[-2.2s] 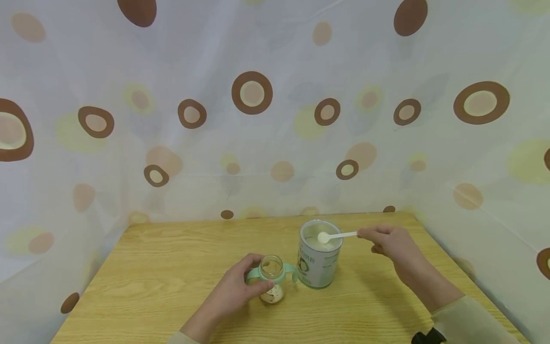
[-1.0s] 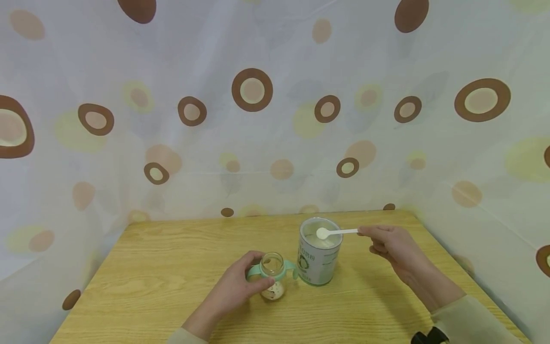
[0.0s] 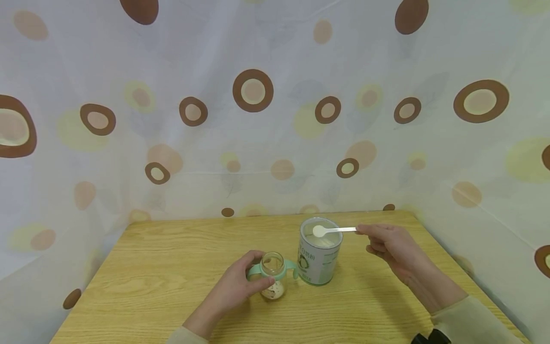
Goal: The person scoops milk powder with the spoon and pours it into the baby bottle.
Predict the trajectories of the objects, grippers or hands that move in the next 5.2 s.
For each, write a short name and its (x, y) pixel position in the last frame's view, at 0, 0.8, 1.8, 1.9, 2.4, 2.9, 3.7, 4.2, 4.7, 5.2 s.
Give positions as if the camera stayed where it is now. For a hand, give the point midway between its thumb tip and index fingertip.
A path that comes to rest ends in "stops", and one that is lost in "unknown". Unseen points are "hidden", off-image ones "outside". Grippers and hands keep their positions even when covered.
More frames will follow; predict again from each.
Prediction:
white plastic measuring spoon: (332, 230) (320, 231) (303, 242) (301, 243) (294, 247) (291, 251) (290, 254) (288, 256) (287, 260) (286, 262)
right hand: (361, 229) (348, 229) (330, 238) (328, 239) (321, 244) (317, 246) (315, 248) (311, 252) (307, 261) (307, 265)

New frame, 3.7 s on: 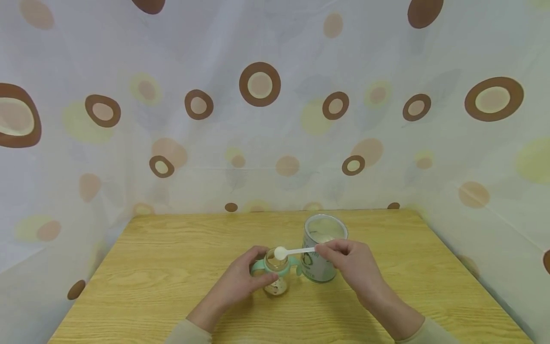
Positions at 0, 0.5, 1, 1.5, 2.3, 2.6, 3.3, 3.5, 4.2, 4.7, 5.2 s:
white plastic measuring spoon: (295, 251) (293, 254) (292, 258) (291, 259) (292, 256) (296, 248) (317, 232) (326, 228) (341, 224) (342, 227) (342, 229)
left hand: (283, 259) (283, 259) (283, 259) (283, 259) (281, 258) (279, 258) (275, 245) (281, 234) (305, 217) (313, 216) (318, 225)
right hand: (320, 246) (316, 250) (312, 259) (313, 263) (314, 257) (320, 251) (346, 232) (355, 229) (365, 225) stops

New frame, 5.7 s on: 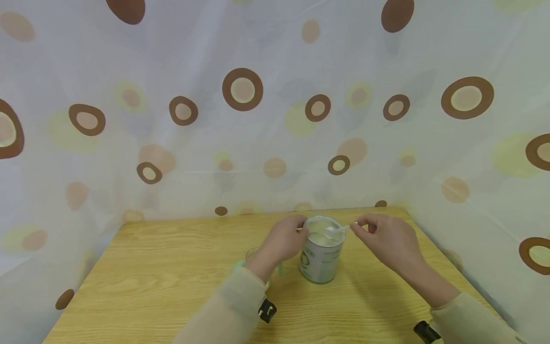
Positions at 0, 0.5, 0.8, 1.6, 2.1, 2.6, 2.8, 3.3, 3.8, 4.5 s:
white plastic measuring spoon: (339, 229) (341, 232) (339, 232) (338, 240) (333, 240) (334, 237) (336, 238) (338, 236) (341, 237) (343, 235)
right hand: (355, 224) (356, 227) (351, 230) (343, 238) (339, 239) (341, 234) (343, 231) (354, 229) (361, 231) (364, 232)

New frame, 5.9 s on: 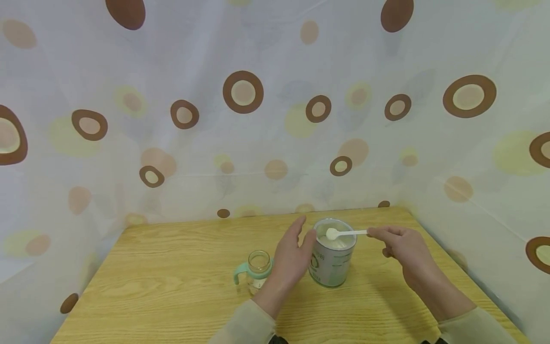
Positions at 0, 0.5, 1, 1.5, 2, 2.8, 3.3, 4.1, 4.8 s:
white plastic measuring spoon: (345, 233) (345, 231) (343, 230) (340, 229) (333, 229) (310, 233) (299, 236) (286, 243) (280, 248)
left hand: (313, 219) (302, 216) (284, 222) (270, 232) (264, 246) (264, 256) (266, 255) (267, 259) (268, 259)
right hand: (368, 231) (370, 232) (375, 232) (367, 227) (359, 225) (336, 228) (325, 232) (312, 238) (305, 243)

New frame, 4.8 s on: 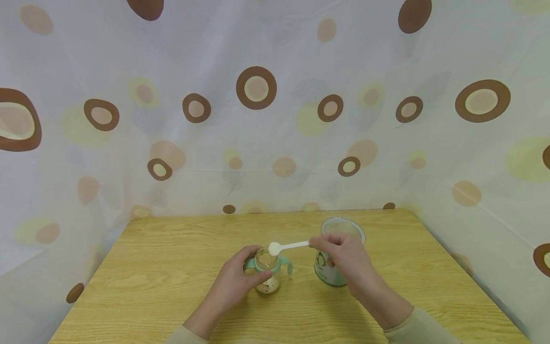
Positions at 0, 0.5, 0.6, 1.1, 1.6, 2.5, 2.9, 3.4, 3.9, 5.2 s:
white plastic measuring spoon: (289, 246) (286, 247) (286, 248) (283, 249) (281, 251) (279, 254) (279, 255) (279, 257) (280, 255) (301, 237)
left hand: (276, 257) (276, 257) (276, 257) (276, 257) (276, 257) (276, 257) (276, 256) (276, 256) (276, 256) (277, 240)
right hand: (314, 241) (311, 243) (310, 242) (307, 242) (305, 244) (300, 250) (298, 254) (298, 258) (300, 254) (327, 234)

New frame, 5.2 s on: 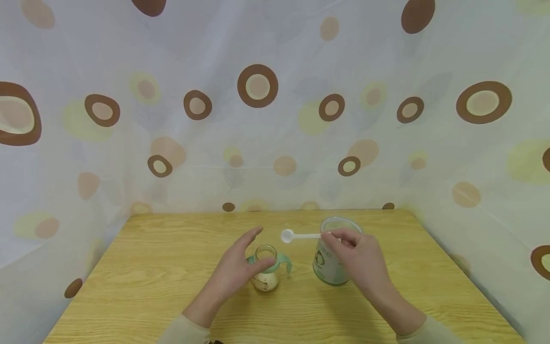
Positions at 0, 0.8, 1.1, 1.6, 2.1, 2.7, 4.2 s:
white plastic measuring spoon: (301, 236) (340, 226) (349, 224) (355, 225) (355, 230) (353, 233) (345, 235)
left hand: (276, 238) (307, 231) (322, 230) (335, 228) (337, 230) stops
right hand: (327, 233) (367, 227) (376, 225) (381, 226) (376, 228) (371, 230) (357, 232)

